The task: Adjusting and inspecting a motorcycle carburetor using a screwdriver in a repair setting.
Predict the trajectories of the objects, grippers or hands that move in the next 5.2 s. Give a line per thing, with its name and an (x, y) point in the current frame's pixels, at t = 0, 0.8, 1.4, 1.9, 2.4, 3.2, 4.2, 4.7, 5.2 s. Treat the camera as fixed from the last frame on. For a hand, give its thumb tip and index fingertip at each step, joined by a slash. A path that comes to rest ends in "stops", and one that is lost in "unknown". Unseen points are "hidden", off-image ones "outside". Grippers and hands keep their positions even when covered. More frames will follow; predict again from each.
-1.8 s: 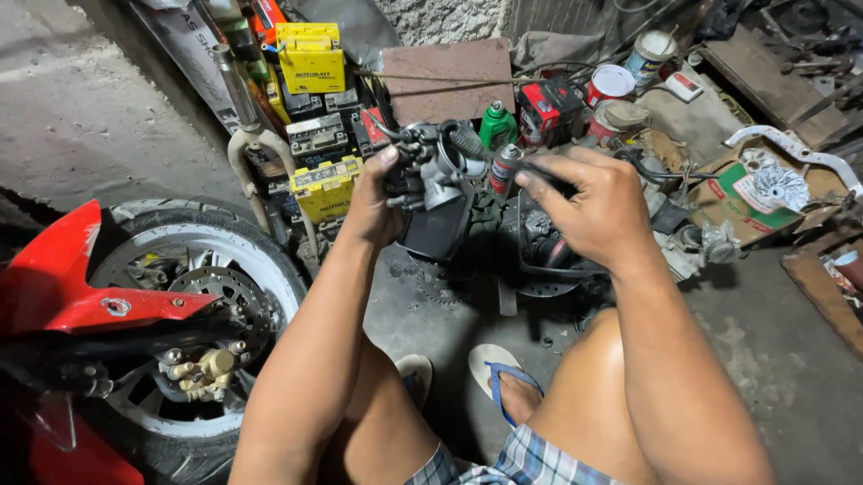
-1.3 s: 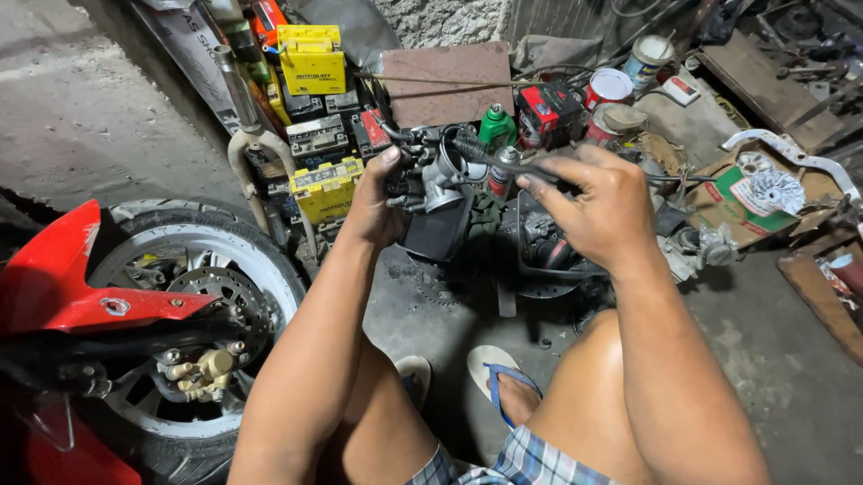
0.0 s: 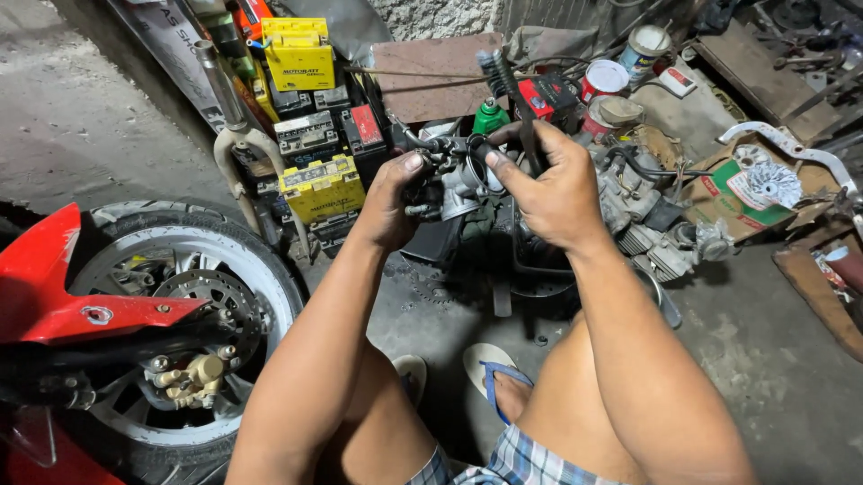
silver metal carburetor: (446, 172) (442, 168) (428, 163) (426, 163) (424, 157) (411, 144) (426, 166) (411, 152) (421, 154)
dark toothbrush-style cleaning brush: (518, 108) (533, 111) (516, 146) (503, 145) (515, 140) (508, 163) (512, 146) (516, 163) (507, 161)
left hand: (427, 152)/(445, 159) (398, 134)/(429, 154) (397, 152)/(416, 153) (394, 144)/(417, 150) (392, 143)/(412, 143) (375, 133)/(395, 134) (392, 139)/(420, 141) (370, 126)/(400, 127) (385, 127)/(411, 131)
right hand: (485, 157)/(487, 139) (554, 129)/(538, 181) (532, 154)/(530, 176) (520, 150)/(524, 175) (528, 152)/(534, 177) (527, 168)/(534, 194) (525, 152)/(534, 170) (540, 171)/(537, 186) (520, 168)/(528, 180)

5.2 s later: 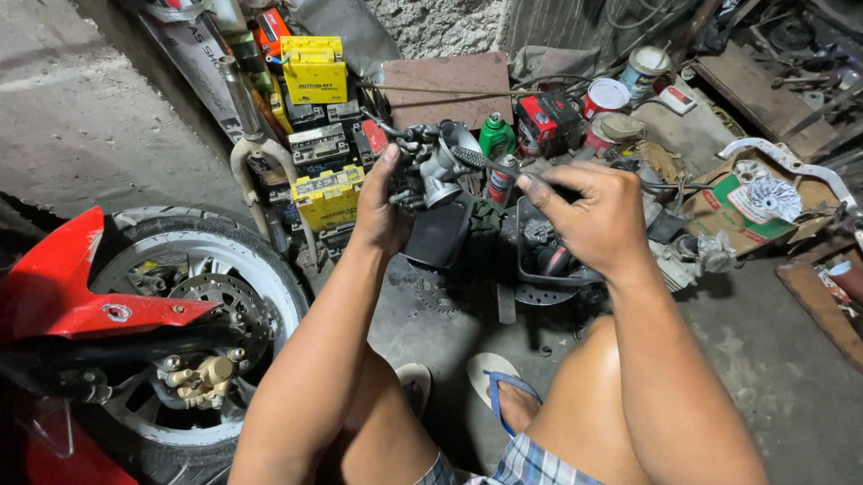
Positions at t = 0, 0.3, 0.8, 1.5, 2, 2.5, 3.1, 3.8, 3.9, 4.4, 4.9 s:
silver metal carburetor: (431, 163) (442, 172) (437, 166) (428, 156) (441, 169) (438, 169) (428, 158) (430, 152) (428, 150) (422, 141) (434, 138)
dark toothbrush-style cleaning brush: (512, 171) (516, 157) (524, 157) (506, 173) (501, 167) (507, 156) (526, 159) (514, 156) (523, 136) (490, 163) (488, 150)
left hand: (399, 137)/(423, 142) (414, 147)/(437, 150) (398, 137)/(425, 143) (380, 128)/(419, 128) (411, 146)/(435, 148) (401, 144)/(427, 150) (385, 131)/(416, 133) (393, 130)/(416, 131) (390, 128)/(412, 133) (395, 130)/(406, 139) (419, 128)/(420, 145)
right hand: (525, 177)/(532, 189) (527, 164)/(536, 178) (532, 166)/(542, 179) (523, 178)/(532, 193) (514, 172)/(523, 184) (519, 164)/(531, 179) (538, 171)/(543, 187) (526, 165)/(531, 178) (534, 152)/(535, 166) (514, 182)/(514, 171) (510, 166)/(506, 162)

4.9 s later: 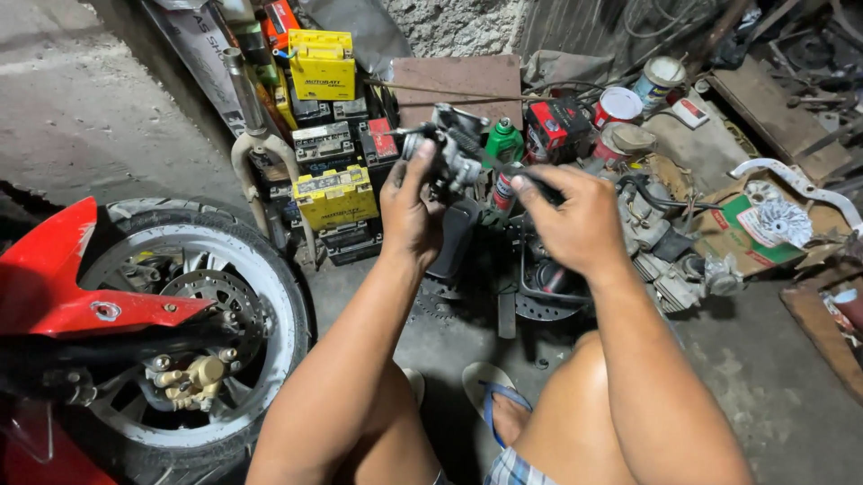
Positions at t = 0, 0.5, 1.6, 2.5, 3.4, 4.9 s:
silver metal carburetor: (446, 151) (449, 152) (473, 160) (441, 149) stops
dark toothbrush-style cleaning brush: (502, 166) (517, 155) (528, 152) (530, 162) (501, 173) (514, 153)
left hand: (431, 141)/(430, 157) (415, 136)/(428, 142) (420, 131)/(471, 140) (406, 132)/(413, 141) (420, 142)/(405, 144) (423, 142)/(406, 143)
right hand: (523, 184)/(520, 179) (539, 169)/(539, 164) (540, 165)/(540, 154) (543, 168)/(552, 166) (510, 178)/(533, 178) (524, 164)/(539, 173)

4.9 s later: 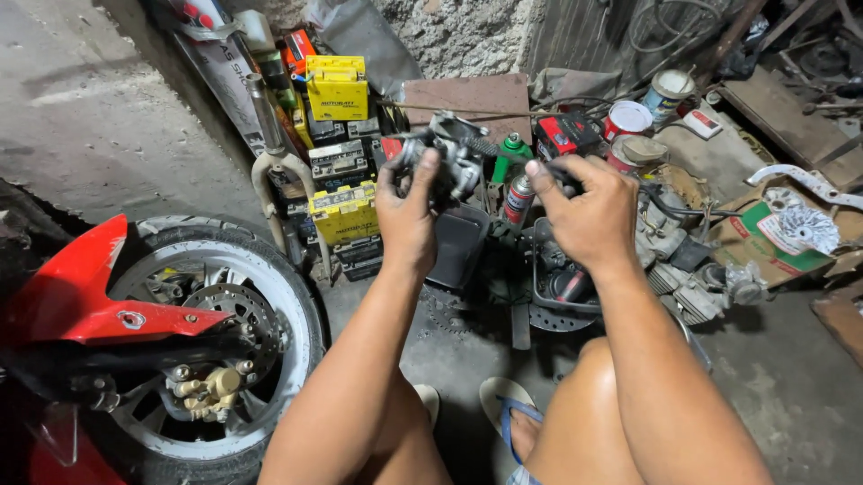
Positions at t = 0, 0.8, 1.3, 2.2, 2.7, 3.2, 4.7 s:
silver metal carburetor: (445, 158) (452, 162) (445, 162) (449, 158) (461, 168) (464, 165) (428, 155)
dark toothbrush-style cleaning brush: (519, 159) (546, 156) (513, 173) (503, 165) (509, 159) (510, 160) (497, 169)
left hand: (430, 150)/(415, 153) (472, 194)/(416, 142) (488, 190)/(418, 138) (469, 197)/(433, 135) (471, 209)/(466, 156) (475, 215)/(488, 162) (460, 185)/(399, 131)
right hand: (530, 169)/(545, 178) (561, 161)/(568, 169) (522, 189)/(530, 199) (518, 183)/(518, 199) (523, 178)/(524, 196) (524, 181)/(534, 190) (511, 186)/(515, 200)

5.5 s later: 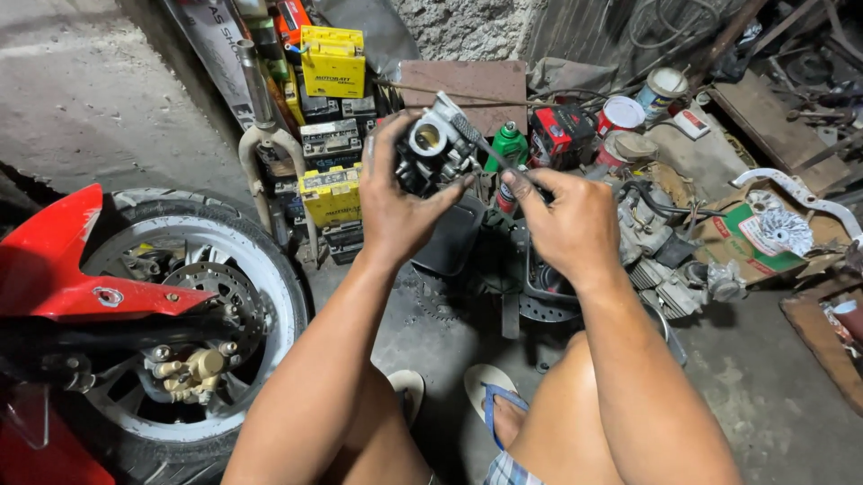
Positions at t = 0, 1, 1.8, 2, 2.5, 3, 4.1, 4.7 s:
silver metal carburetor: (436, 144) (452, 152) (421, 140) (400, 134) (431, 141) stops
dark toothbrush-style cleaning brush: (499, 159) (519, 138) (502, 166) (516, 171) (486, 238) (488, 242) (483, 235) (487, 229)
left hand: (467, 179)/(411, 119) (481, 192)/(431, 126) (455, 171)/(393, 113) (438, 162)/(370, 111) (463, 173)/(398, 111) (465, 178)/(405, 116) stops
right hand: (510, 177)/(514, 192) (529, 155)/(531, 170) (524, 190)/(531, 189) (531, 191)/(539, 193) (499, 244)/(504, 242) (504, 248)/(512, 244) (492, 234)/(496, 237) (497, 236)/(497, 225)

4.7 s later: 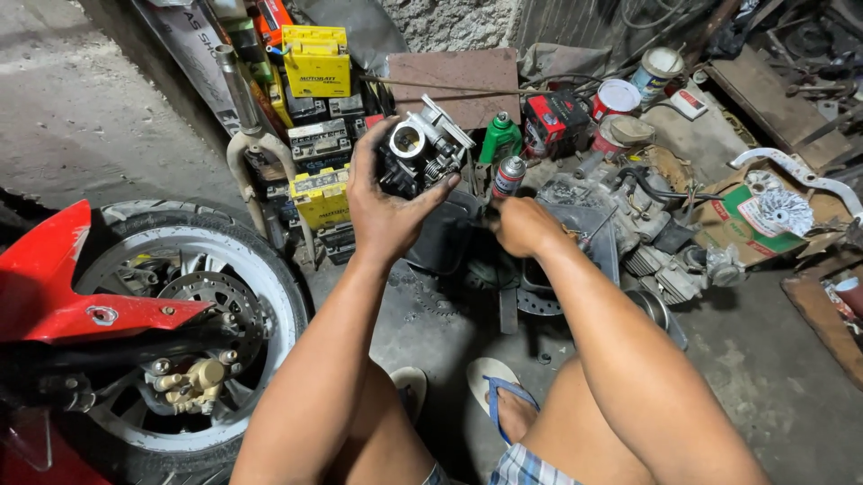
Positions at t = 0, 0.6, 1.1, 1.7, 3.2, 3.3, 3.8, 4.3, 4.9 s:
silver metal carburetor: (422, 148) (418, 148) (419, 146) (419, 149) (443, 149) (444, 153) (449, 173) (442, 160) (451, 162)
dark toothbrush-style cleaning brush: (483, 225) (485, 228) (483, 230) (486, 228) (499, 171) (497, 173) (504, 189) (494, 160) (502, 176)
left hand: (456, 180)/(391, 123) (451, 178)/(369, 111) (450, 180)/(373, 111) (454, 180)/(375, 109) (458, 200)/(429, 117) (458, 205)/(434, 119) (452, 217)/(448, 131) (444, 206)/(442, 126) (450, 205)/(448, 129)
right hand: (493, 232)/(493, 220) (495, 230)/(498, 215) (491, 228)/(495, 204) (497, 225)/(500, 223) (530, 202)/(533, 192) (530, 203)/(533, 192) (525, 211)/(534, 188) (523, 164)/(539, 161) (507, 200)/(527, 195)

